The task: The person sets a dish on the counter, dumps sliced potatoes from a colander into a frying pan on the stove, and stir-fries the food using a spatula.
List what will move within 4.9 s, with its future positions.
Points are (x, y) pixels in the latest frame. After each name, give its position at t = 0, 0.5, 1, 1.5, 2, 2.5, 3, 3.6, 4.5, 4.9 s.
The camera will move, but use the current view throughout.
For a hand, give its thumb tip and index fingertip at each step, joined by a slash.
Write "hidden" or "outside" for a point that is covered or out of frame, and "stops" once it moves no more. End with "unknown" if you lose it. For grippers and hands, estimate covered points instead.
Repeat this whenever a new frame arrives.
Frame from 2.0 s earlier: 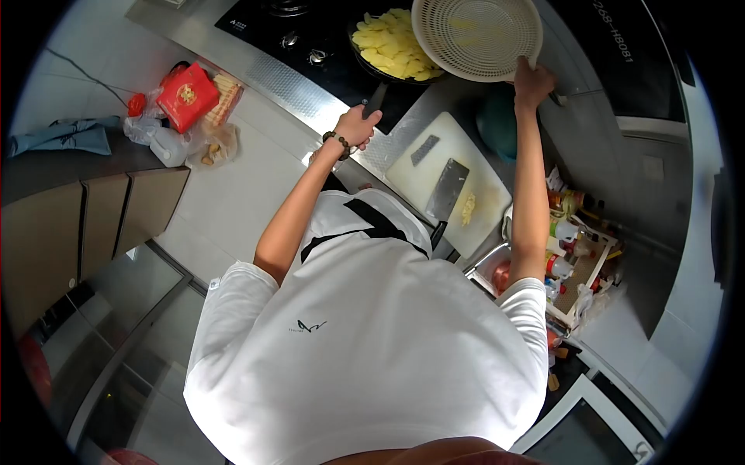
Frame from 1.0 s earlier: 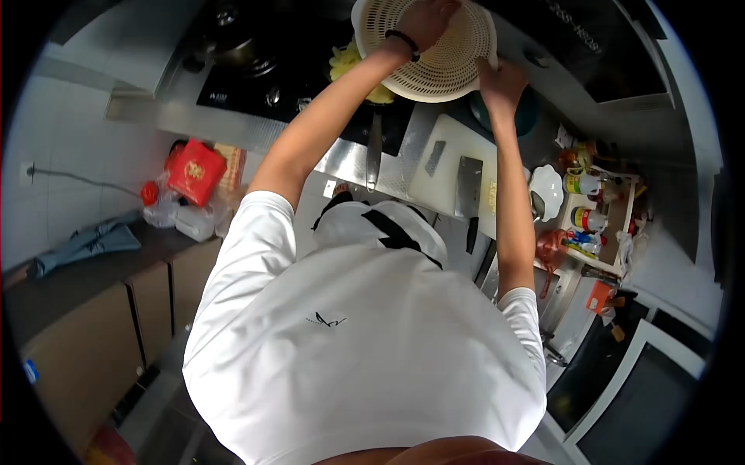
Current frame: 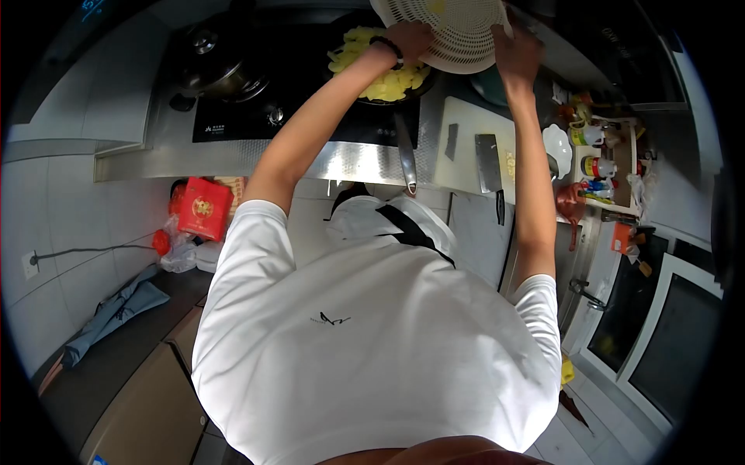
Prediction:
cream plastic colander: (448, 26) (437, 21) (444, 24) (519, 61) (531, 76) (502, 73) stops
long metal spatula: (552, 169) (552, 169) (552, 169) (552, 169) (552, 169) (566, 195) (567, 197) (639, 208) (440, 63) (434, 40)
black frying pan: (380, 64) (380, 64) (380, 64) (380, 64) (387, 62) (396, 65) (399, 67) (390, 63) (379, 59) (379, 59)
left hand: (416, 50)/(430, 36) (428, 43)/(435, 29) (418, 45)/(423, 37) (381, 104)/(370, 110) (416, 141)/(413, 151) (410, 138)/(415, 154) (403, 137)/(407, 150) (406, 133)/(410, 146) (397, 135)/(398, 150) (394, 136)/(396, 149)
right hand: (494, 24)/(503, 6) (480, 20)/(488, 22) (487, 22)/(495, 21) (547, 97)/(542, 99) (534, 108)/(526, 105) (538, 205)/(550, 215) (539, 218)/(543, 220) (559, 157)/(559, 148) (478, 49)/(490, 60) (453, 16)/(464, 27)

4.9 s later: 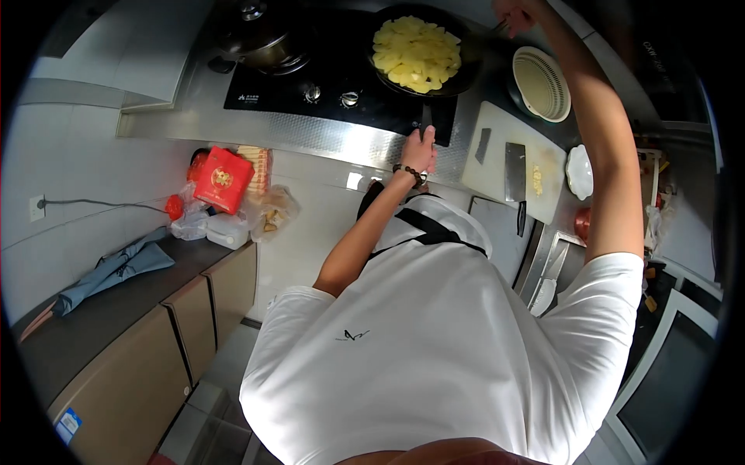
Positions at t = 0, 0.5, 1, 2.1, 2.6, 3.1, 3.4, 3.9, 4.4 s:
long metal spatula: (487, 36) (452, 24) (412, 58) (468, 40) (457, 15) (452, 34) (464, 43) (455, 31) (465, 41)
left hand: (431, 127)/(431, 142) (426, 127)/(425, 137) (422, 126)/(420, 139) stops
right hand: (500, 22)/(510, 34) (484, 18)/(494, 30) (479, 66)/(483, 62) (509, 56)/(519, 61) (483, 9)/(495, 18) (471, 46)/(476, 42) (510, 73)/(517, 70) (525, 73)/(524, 67) (531, 76)/(536, 74)

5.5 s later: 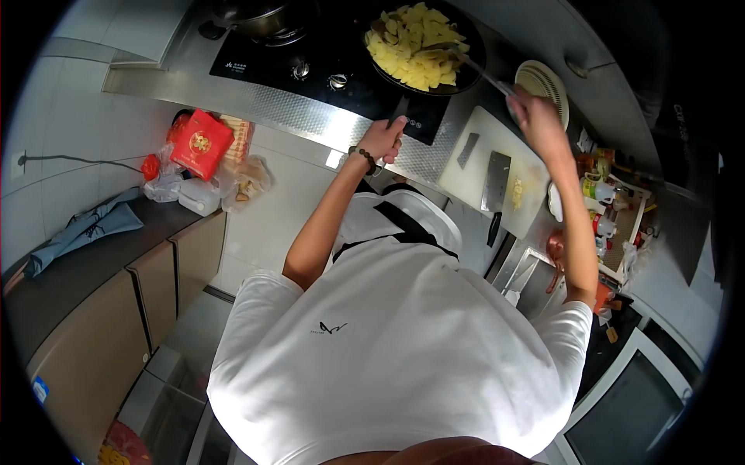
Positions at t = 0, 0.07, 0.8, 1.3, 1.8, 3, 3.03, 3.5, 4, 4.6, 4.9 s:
long metal spatula: (475, 66) (484, 57) (477, 23) (443, 31) (467, 62) (487, 66) (487, 66) (460, 67) (491, 75) (498, 64) (499, 40)
right hand: (513, 99)/(516, 95) (521, 84)/(525, 85) (502, 26)/(513, 35) (468, 40)/(475, 40) (521, 89)/(525, 83) (536, 94)/(537, 88) (538, 96)/(540, 90) (491, 93)/(496, 91) (531, 91)/(531, 82) (535, 80)/(547, 85) (530, 38)/(535, 41)

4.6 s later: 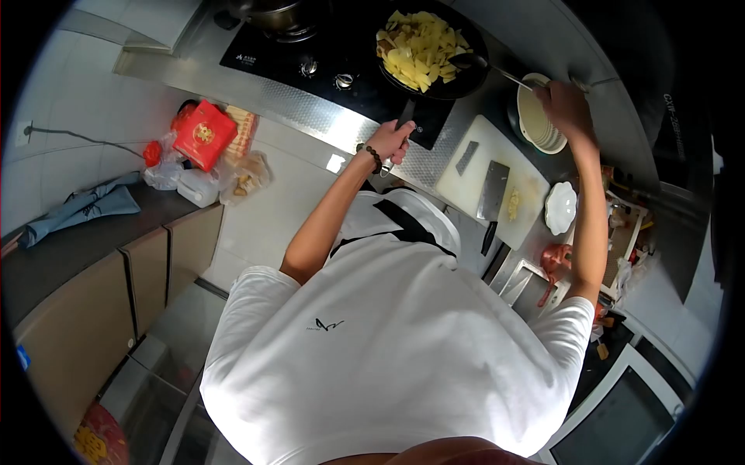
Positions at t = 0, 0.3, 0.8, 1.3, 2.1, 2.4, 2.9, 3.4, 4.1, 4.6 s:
long metal spatula: (501, 71) (504, 49) (495, 41) (464, 19) (481, 67) (475, 70) (494, 44) (486, 32) (450, 38) (476, 58)
right hand: (536, 88)/(548, 93) (534, 48)/(539, 52) (496, 19)/(502, 29) (492, 24)/(501, 33) (524, 92)/(529, 88) (511, 96)/(517, 92) (530, 51)/(543, 57) (509, 27)/(518, 35) (480, 48)/(486, 48) (520, 84)/(526, 78)

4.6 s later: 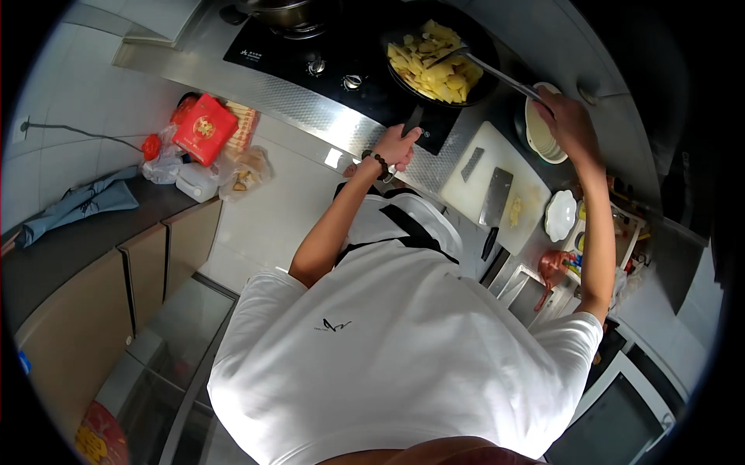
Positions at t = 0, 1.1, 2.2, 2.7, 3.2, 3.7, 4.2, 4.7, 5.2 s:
long metal spatula: (495, 72) (509, 90) (514, 96) (499, 87) (480, 85) (494, 89) (517, 72) (510, 56) (513, 56)
black frying pan: (442, 57) (444, 55) (445, 59) (428, 55) (418, 60) (426, 59) (440, 55) (453, 57) (454, 58)
left hand: (420, 129)/(412, 141) (418, 133)/(413, 142) (428, 142)/(419, 153) (429, 133)/(418, 155) (424, 134)/(415, 157) (423, 135)/(414, 152) stops
right hand: (537, 102)/(543, 96) (544, 130)/(549, 124) (550, 135)/(554, 130) (528, 135)/(532, 128) (516, 139)/(520, 132) (531, 137)/(523, 145) (551, 91)/(557, 97) (520, 32)/(525, 32) (504, 21)/(511, 23)

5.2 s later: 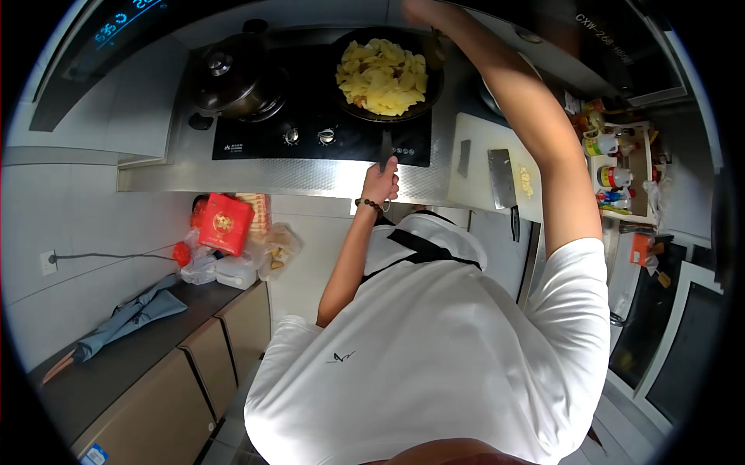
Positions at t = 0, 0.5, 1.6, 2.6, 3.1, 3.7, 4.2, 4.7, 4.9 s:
long metal spatula: (435, 44) (443, 53) (400, 75) (411, 86) (427, 80) (423, 86) (419, 94) (425, 49) (427, 40)
black frying pan: (388, 76) (385, 75) (376, 78) stops
right hand: (409, 18)/(416, 16) (458, 31)/(464, 36) (442, 87)/(445, 81) (452, 97)/(453, 88) (478, 86)/(475, 78) (459, 94)/(456, 83) (451, 97)/(450, 87) (464, 47)/(476, 44) (445, 17)/(458, 19)

